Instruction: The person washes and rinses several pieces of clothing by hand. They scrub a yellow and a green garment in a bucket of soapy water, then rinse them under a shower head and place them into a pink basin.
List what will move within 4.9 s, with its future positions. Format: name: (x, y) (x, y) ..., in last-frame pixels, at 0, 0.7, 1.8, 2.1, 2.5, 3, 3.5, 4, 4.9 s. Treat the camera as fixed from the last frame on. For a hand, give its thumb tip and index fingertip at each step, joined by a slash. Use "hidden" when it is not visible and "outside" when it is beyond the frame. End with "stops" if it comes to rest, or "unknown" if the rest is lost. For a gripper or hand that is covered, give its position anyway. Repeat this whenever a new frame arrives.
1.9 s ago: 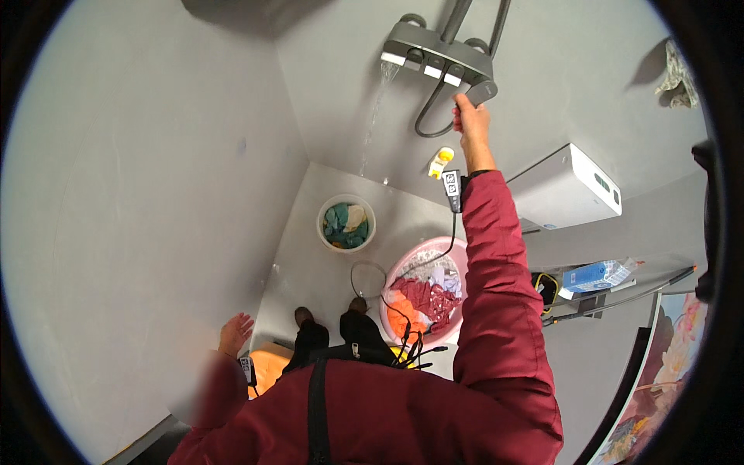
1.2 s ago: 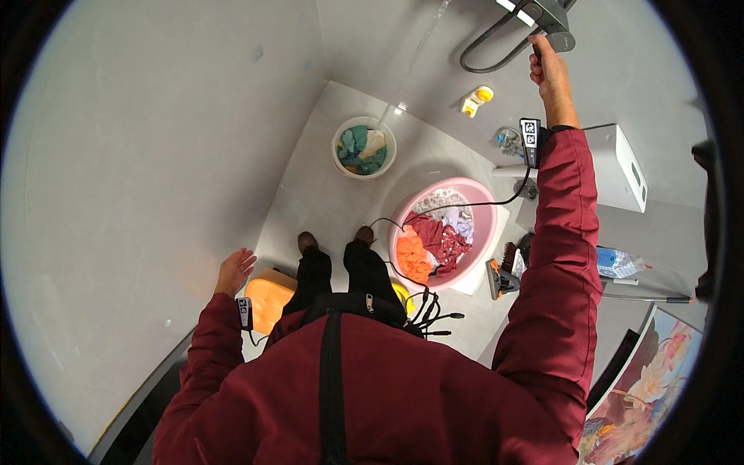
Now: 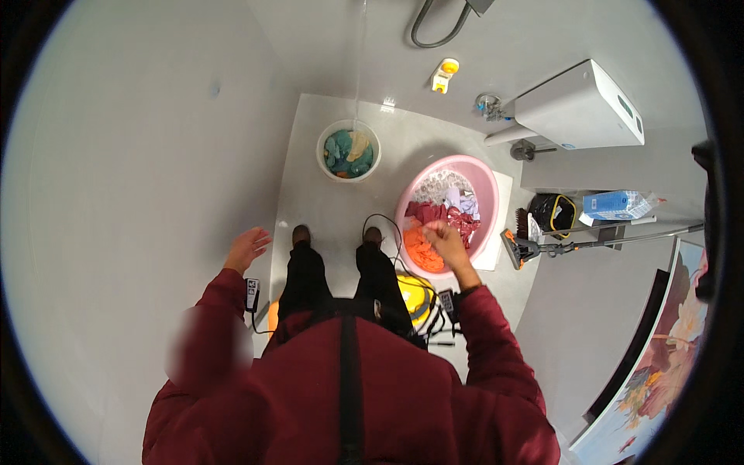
left hand: (258, 229)/(264, 229) (316, 171)/(314, 173) (342, 179)/(347, 182) (338, 186)/(341, 192) (297, 221)/(298, 225) (314, 193)/(315, 197) (300, 226)/(301, 230) (273, 221)/(277, 223) (252, 203)/(255, 205)
right hand: (423, 232)/(422, 232) (349, 327)/(350, 330) (361, 326)/(361, 330) (361, 325)/(362, 331) (363, 321)/(363, 326) (362, 323)/(362, 327) (359, 320)/(360, 324) (385, 309)/(383, 312) (418, 250)/(419, 252)

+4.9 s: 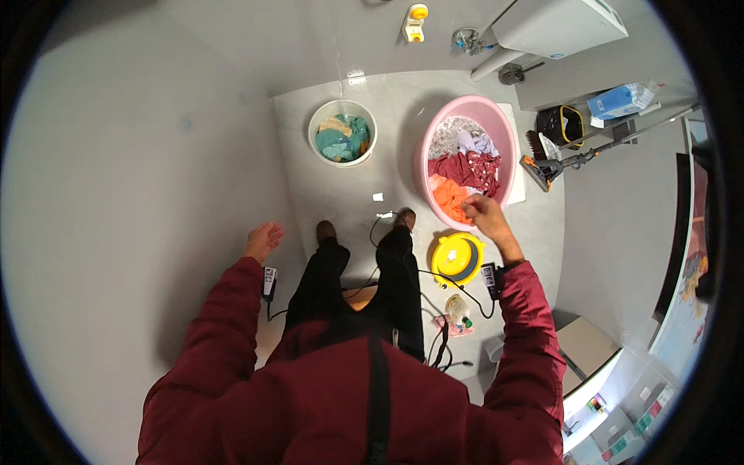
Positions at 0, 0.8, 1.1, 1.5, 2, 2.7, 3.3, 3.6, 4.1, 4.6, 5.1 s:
yellow and blue frog basin: (457, 259) (457, 259) (457, 259) (457, 259) (457, 259) (457, 259) (457, 259) (457, 259) (457, 259) (462, 259) (491, 257)
left hand: (271, 222)/(276, 223) (323, 157)/(319, 159) (333, 152)/(327, 128) (336, 150)/(334, 146) (339, 156)/(344, 135) (341, 148)/(338, 138) (341, 153)/(333, 154) (338, 161)/(332, 162) (334, 180)/(332, 161) (333, 182)/(330, 158) (367, 191)/(362, 184)
right hand: (462, 206)/(463, 207) (351, 231)/(352, 233) (347, 223)/(346, 226) (346, 221)/(344, 223) (347, 217)/(345, 220) (352, 213)/(349, 216) (351, 214)/(349, 214) (383, 218)/(383, 217) (423, 268)/(435, 268) (437, 266)/(442, 270) (466, 281)/(472, 279)

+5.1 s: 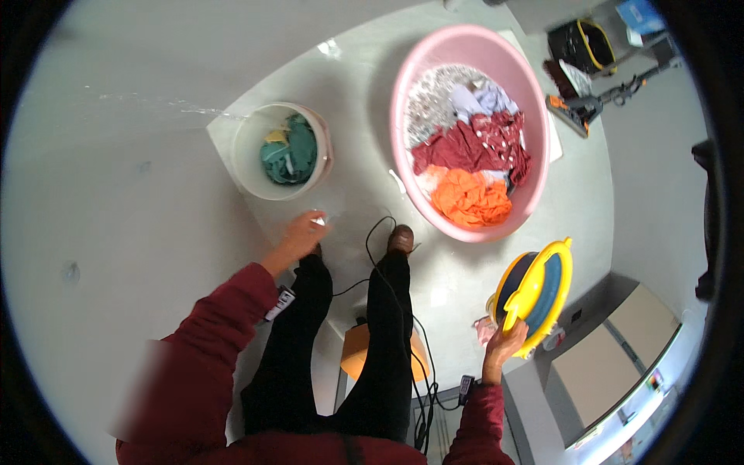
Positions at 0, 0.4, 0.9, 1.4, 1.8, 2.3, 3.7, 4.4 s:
yellow and blue frog basin: (534, 296) (304, 166) (195, 115) (250, 108) (235, 84) (255, 78) (276, 156) (450, 140)
left hand: (328, 230)/(322, 218) (284, 226)/(296, 220) (205, 176)/(206, 171) (230, 168)/(234, 162) (212, 139)/(216, 134) (214, 125)/(219, 125) (243, 203)/(243, 204) (318, 185)/(329, 178)
right hand: (500, 320)/(509, 317) (354, 262)/(347, 253) (267, 186)/(255, 161) (200, 91)/(200, 95) (208, 112)/(210, 111) (137, 133)/(137, 127) (328, 193)/(345, 186) (426, 202)/(408, 191)

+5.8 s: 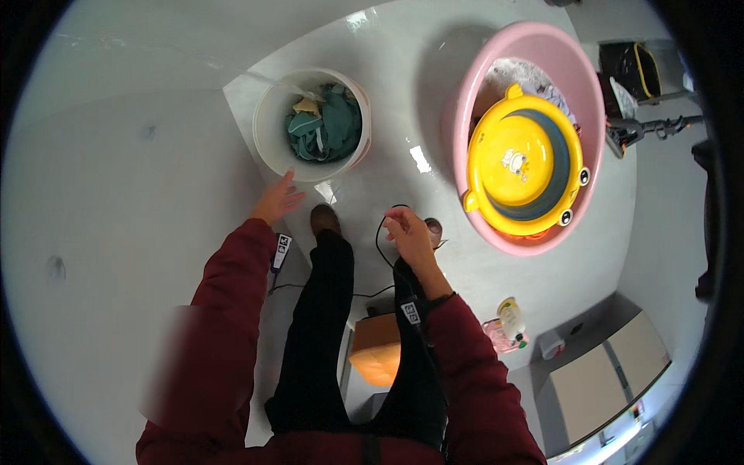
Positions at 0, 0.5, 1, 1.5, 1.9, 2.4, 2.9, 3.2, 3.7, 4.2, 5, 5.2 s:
green shirt with tan collar: (323, 123) (323, 123) (323, 115) (319, 123) (295, 136) (269, 168) (228, 94) (241, 117) (258, 136) (244, 174) (75, 143) (85, 125)
left hand: (291, 176)/(294, 181) (285, 163)/(292, 168) (323, 142)/(321, 108) (301, 134)/(308, 126) (248, 167)/(259, 151) (234, 184)/(235, 150) (147, 74)/(176, 64) (190, 88)/(209, 77) (222, 143)/(229, 126) (197, 192)/(201, 173) unknown
right hand: (393, 221)/(392, 216) (372, 253)/(367, 252) (379, 250)/(374, 249) (386, 247)/(380, 246) (386, 230)/(380, 228) (285, 151)/(289, 146) (271, 63)/(290, 61) (267, 112)/(304, 77) unknown

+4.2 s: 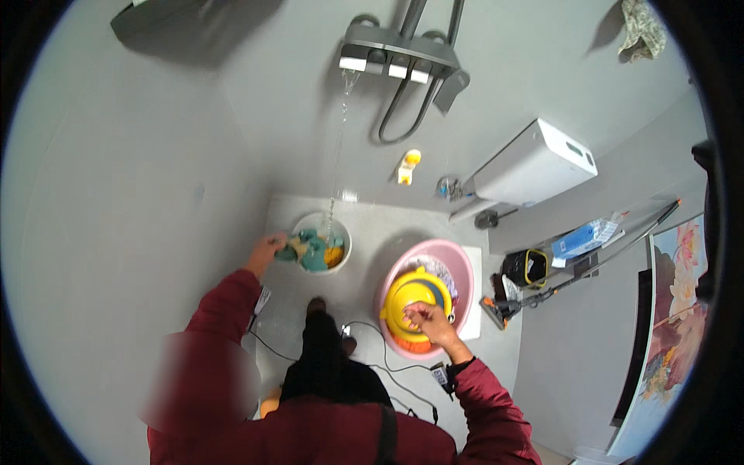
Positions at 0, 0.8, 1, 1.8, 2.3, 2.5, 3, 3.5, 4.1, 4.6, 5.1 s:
green shirt with tan collar: (309, 249) (318, 202) (318, 199) (326, 225) (321, 216) (318, 212) (339, 206) (351, 207) (330, 211) (333, 187) (352, 185)
left hand: (284, 241)/(286, 235) (316, 177)/(326, 171) (297, 163)/(305, 156) (316, 201)/(326, 197) (288, 208)/(290, 199) (290, 196)/(290, 193) (330, 167)/(335, 172) (353, 167)/(352, 171) (321, 191)/(323, 198) (316, 192)/(318, 197) (340, 215)/(332, 193)
right hand: (408, 313)/(404, 312) (327, 218)/(337, 205) (345, 208)/(346, 200) (330, 241)/(345, 233) (346, 203)/(337, 201) (343, 193)/(336, 194) (350, 207)/(344, 206) (365, 206)/(357, 208) (337, 192)/(340, 192) (343, 178)/(341, 159) (350, 172)/(353, 151)

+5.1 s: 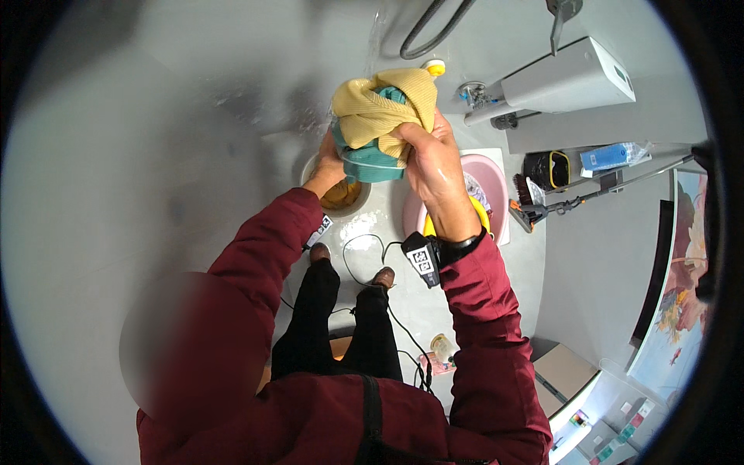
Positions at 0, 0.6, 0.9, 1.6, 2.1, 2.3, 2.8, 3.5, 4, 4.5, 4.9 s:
green shirt with tan collar: (379, 126) (373, 151) (355, 188) (356, 193) (346, 186) (354, 199) (353, 169) (365, 181) (354, 182) (348, 182) (353, 196)
left hand: (363, 157)/(345, 130) (364, 151)/(359, 132) (358, 213)/(375, 184) (347, 153)/(360, 160) (352, 160)/(349, 159) (302, 153)/(339, 165) (336, 146)/(350, 149) (361, 208)/(365, 183) (317, 131)/(349, 138) (357, 162)/(345, 158) (329, 132)/(332, 144)
right hand: (396, 129)/(392, 93) (402, 174)/(382, 188) (389, 174)/(362, 174) (370, 217)/(358, 216) (352, 219)/(361, 188) (363, 214)/(358, 184) (391, 201)/(382, 164) (368, 184)/(351, 179) (372, 197)/(355, 192) (339, 204)/(357, 190) (360, 208)/(348, 202)

